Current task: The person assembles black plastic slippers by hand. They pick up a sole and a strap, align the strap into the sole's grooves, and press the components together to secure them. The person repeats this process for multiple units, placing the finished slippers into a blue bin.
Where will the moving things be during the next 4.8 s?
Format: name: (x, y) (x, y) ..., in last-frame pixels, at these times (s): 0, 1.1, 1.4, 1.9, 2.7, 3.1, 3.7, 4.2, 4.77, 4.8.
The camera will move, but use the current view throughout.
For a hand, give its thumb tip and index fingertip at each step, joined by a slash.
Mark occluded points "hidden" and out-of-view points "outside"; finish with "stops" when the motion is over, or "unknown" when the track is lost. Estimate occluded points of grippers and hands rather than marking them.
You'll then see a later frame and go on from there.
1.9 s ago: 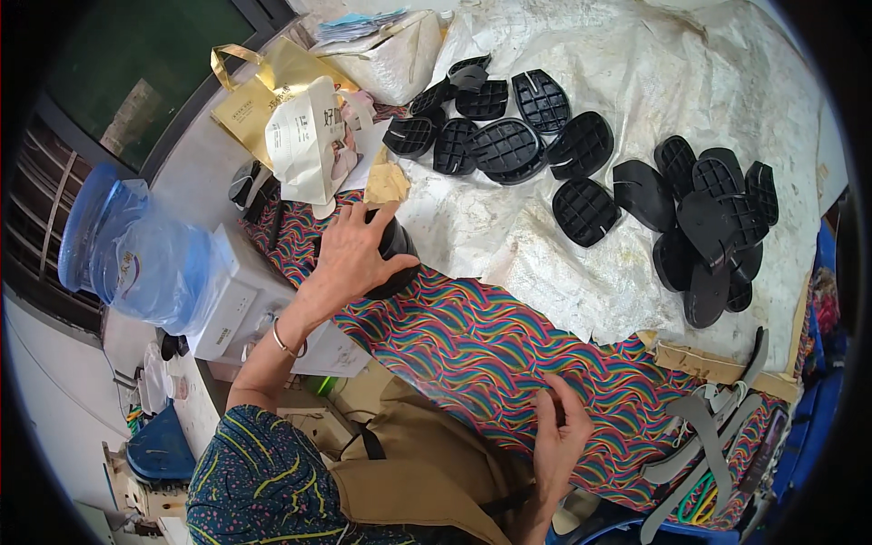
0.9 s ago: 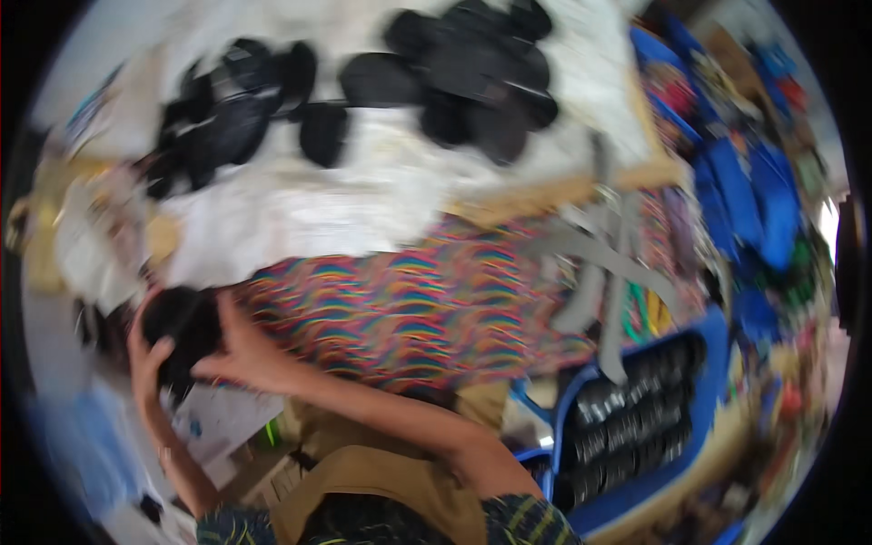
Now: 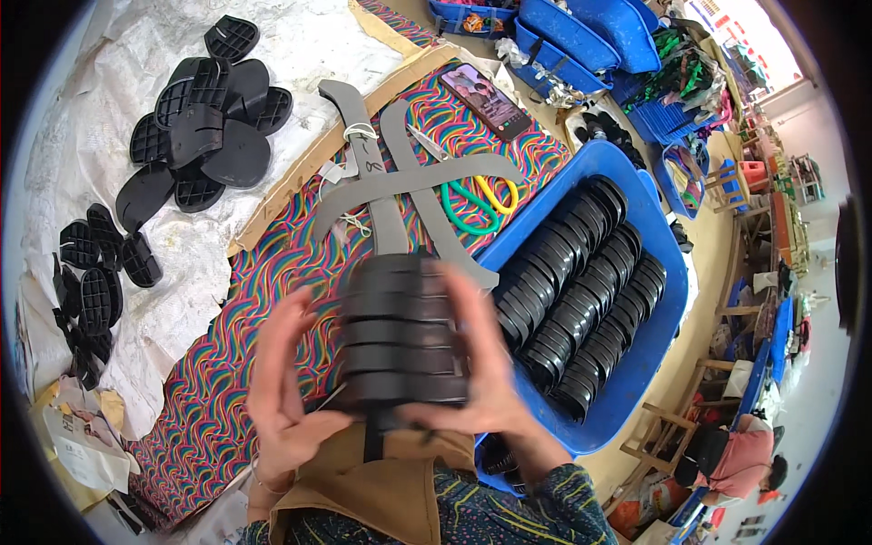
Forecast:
stack of black soles: (402, 337) (506, 320) (507, 316) (517, 301) (504, 294) (508, 309) (504, 294) (504, 298) (509, 303) (509, 304)
left hand: (356, 415)/(296, 305) (348, 358)/(350, 338) (355, 361)/(358, 337) (349, 361)/(352, 340) (352, 359)/(353, 337) (337, 357)/(339, 337) (335, 352)/(340, 333) (330, 351)/(336, 331) stops
right hand: (403, 411)/(440, 269) (500, 346)/(521, 280) (492, 339)/(520, 285) (499, 322)/(519, 278) (490, 320)/(507, 259) (501, 339)/(516, 273) (493, 320)/(507, 251) (491, 329)/(506, 257) (504, 331)/(522, 263) (505, 330)/(523, 264)

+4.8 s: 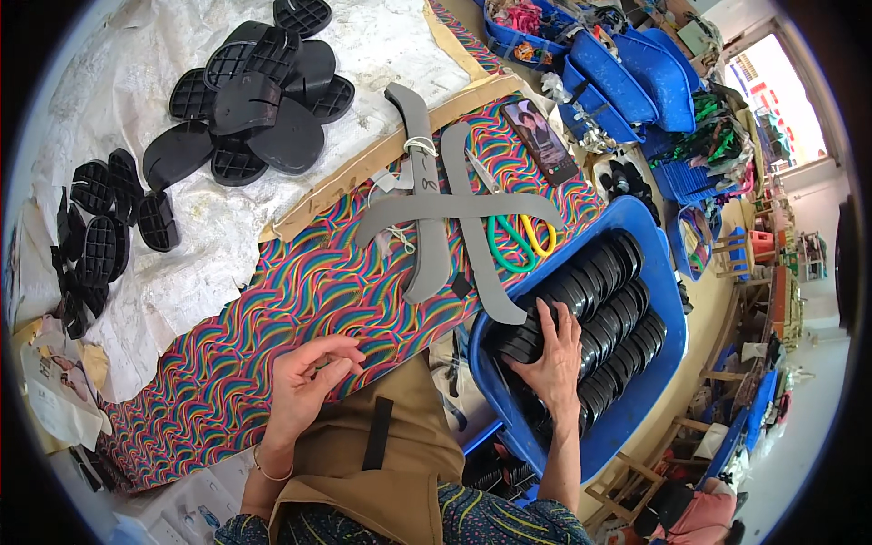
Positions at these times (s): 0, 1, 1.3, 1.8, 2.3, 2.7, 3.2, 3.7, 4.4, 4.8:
curved grey and black strip: (459, 206) (459, 206) (460, 205) (454, 197) (325, 334) (305, 303) (296, 221) (281, 237) (288, 238) (370, 296)
black plastic sole: (245, 104) (245, 104) (245, 104) (245, 104) (245, 104) (245, 104) (239, 102) (204, 98) (201, 341) (249, 385)
left hand: (347, 362)/(354, 342) (345, 360)/(353, 339) (344, 365)/(351, 344) (351, 370)/(360, 351) (315, 365)/(327, 323) (297, 344)/(304, 339) (261, 140)/(239, 99) (195, 57)/(194, 61) (149, 320)/(174, 301) (221, 370)/(220, 338)
right hand: (513, 361)/(542, 302) (544, 327)/(563, 302) (485, 232)/(484, 202) (487, 222)/(487, 203) (342, 359)/(321, 356) (280, 326)/(271, 309) (301, 147)/(297, 142) (297, 162)/(297, 155) (294, 159)/(294, 155) (443, 265)/(488, 219)

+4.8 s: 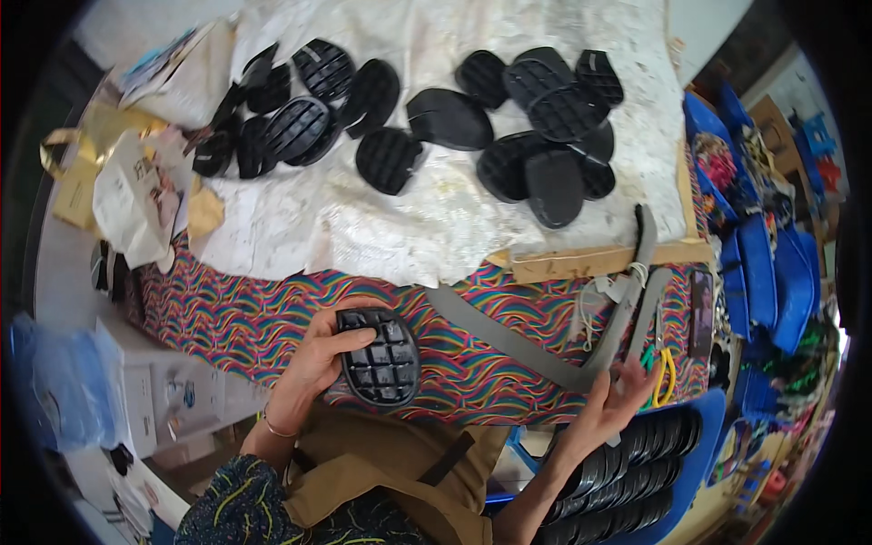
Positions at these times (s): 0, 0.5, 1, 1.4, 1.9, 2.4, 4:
curved grey and black strip: (525, 354) (473, 359) (475, 341) (482, 344) (482, 343) (481, 343) (492, 355)
black plastic sole: (377, 357) (395, 363) (422, 371) (448, 363) (449, 360) (451, 359) (462, 354)
left hand: (372, 334)/(383, 303) (390, 348)/(400, 323) (422, 343)/(434, 327) (443, 332)/(450, 324) (445, 333)/(457, 317) (444, 333)/(458, 316) (454, 319)/(463, 308)
right hand: (608, 374)/(657, 362) (459, 352)/(471, 316) (480, 348)/(482, 331) (486, 356)/(490, 325) (485, 356)/(488, 324) (486, 357)/(487, 320) (517, 377)/(512, 364)

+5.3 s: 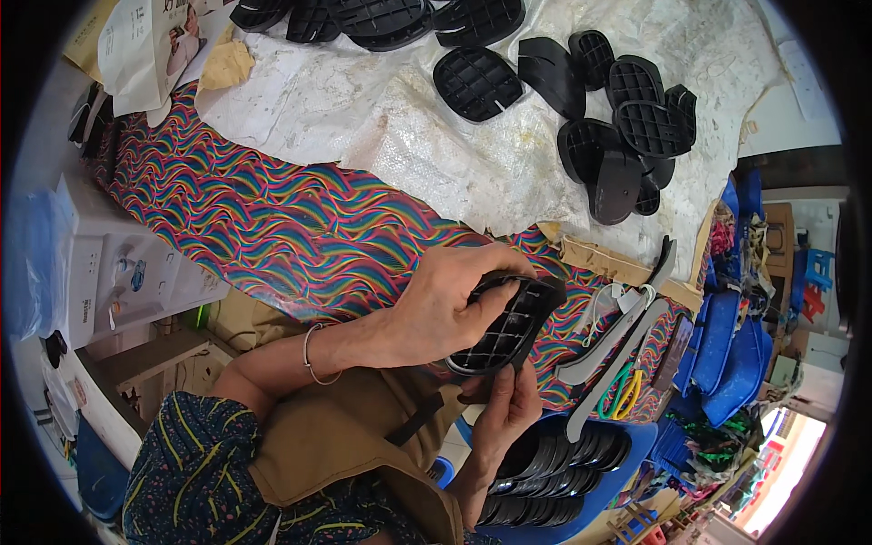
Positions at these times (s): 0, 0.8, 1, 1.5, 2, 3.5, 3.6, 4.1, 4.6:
curved grey and black strip: (531, 334) (488, 331) (440, 331) (459, 374) (488, 394) (492, 384) (488, 379) (509, 348) (560, 349)
black plastic sole: (499, 327) (469, 364) (434, 360) (435, 368) (443, 389) (455, 396) (455, 394) (487, 376) (537, 381)
left hand: (510, 287)/(524, 273) (423, 313)/(450, 308) (399, 288)/(424, 256) (407, 357)/(480, 328) (433, 391)/(514, 353) (457, 379)/(479, 351) (460, 375)/(480, 345) (499, 357)/(514, 320) (549, 365)/(574, 339)
right hand: (506, 364)/(501, 344) (509, 370)/(516, 347) (492, 369)/(499, 339) (494, 392)/(471, 365) (532, 409)/(543, 395) (515, 405)/(522, 397) (506, 405)/(512, 396) (483, 385)/(485, 380) (526, 392)/(519, 370)

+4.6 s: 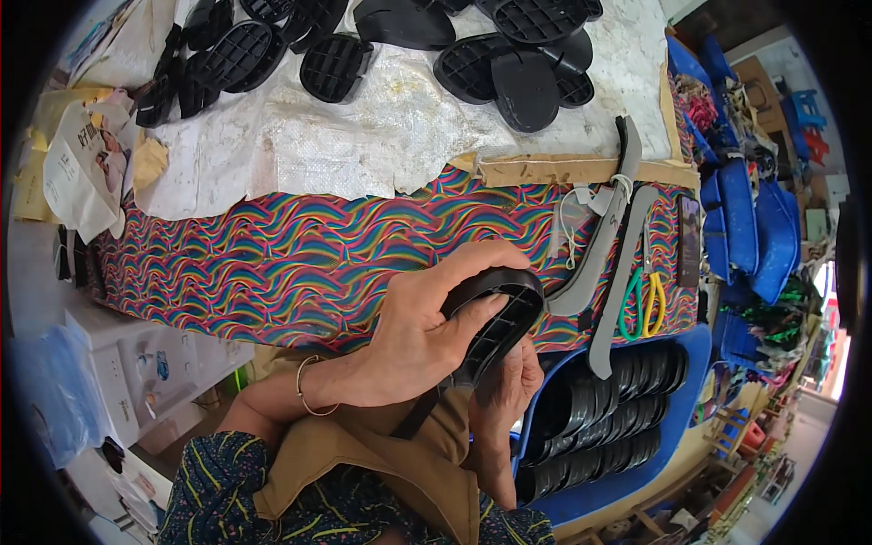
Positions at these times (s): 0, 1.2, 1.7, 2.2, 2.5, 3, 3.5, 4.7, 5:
curved grey and black strip: (525, 282) (517, 280) (488, 270) (489, 276) (490, 271) (482, 275) (484, 248) (558, 256) (554, 259)
black plastic sole: (490, 327) (494, 317) (471, 313) (473, 321) (469, 325) (458, 334) (464, 303) (540, 307) (538, 310)
left hand: (499, 304)/(516, 264) (495, 293)/(506, 253) (471, 300)/(456, 255) (481, 296)/(478, 256) (485, 295)/(485, 254) (479, 303)/(492, 264) (476, 274)/(481, 230) (493, 297)/(511, 269) (494, 309)/(505, 282)
right hand: (515, 342)/(502, 320) (497, 363)/(487, 323) (498, 321)/(484, 303) (502, 313)/(507, 296) (511, 300)/(514, 285) (505, 296)/(510, 263) (485, 326)/(508, 282) (594, 310)/(577, 285) (591, 311)/(573, 286)

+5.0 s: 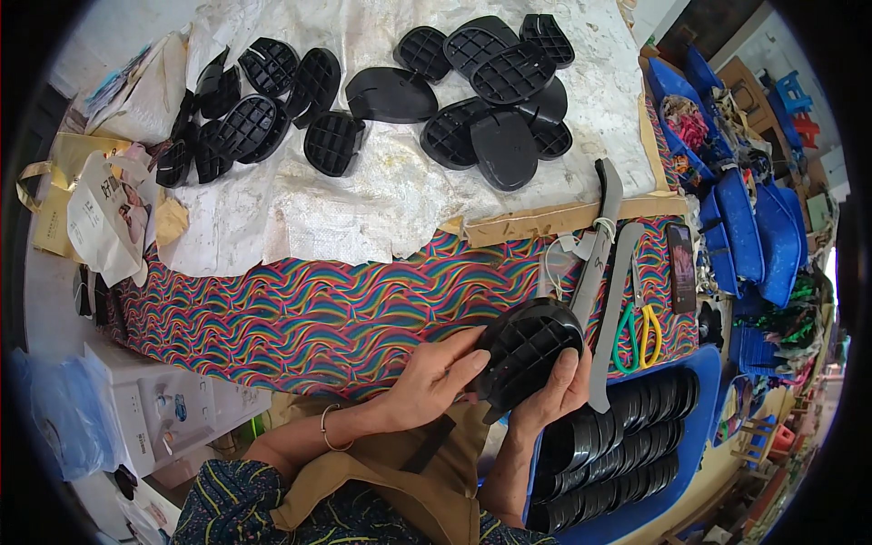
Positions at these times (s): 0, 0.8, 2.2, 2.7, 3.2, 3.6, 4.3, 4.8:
curved grey and black strip: (538, 307) (525, 318) (453, 349) (486, 338) (484, 356) (473, 362) (463, 349) (477, 340)
black plastic sole: (526, 354) (512, 364) (439, 395) (474, 358) (476, 363) (468, 362) (443, 347) (471, 344)
left hand: (484, 356)/(496, 331) (493, 339)/(490, 322) (460, 372)/(492, 309) (475, 354)/(484, 321) (470, 364)/(496, 315) (479, 377)/(481, 295) (460, 368)/(463, 304) (458, 348)/(461, 322)
right hand: (575, 351)/(559, 329) (554, 354)/(541, 333) (494, 358)/(482, 335) (500, 352)/(511, 321) (495, 375)/(517, 343) (465, 379)/(474, 346) (474, 366)/(477, 333) (473, 356)/(482, 326)

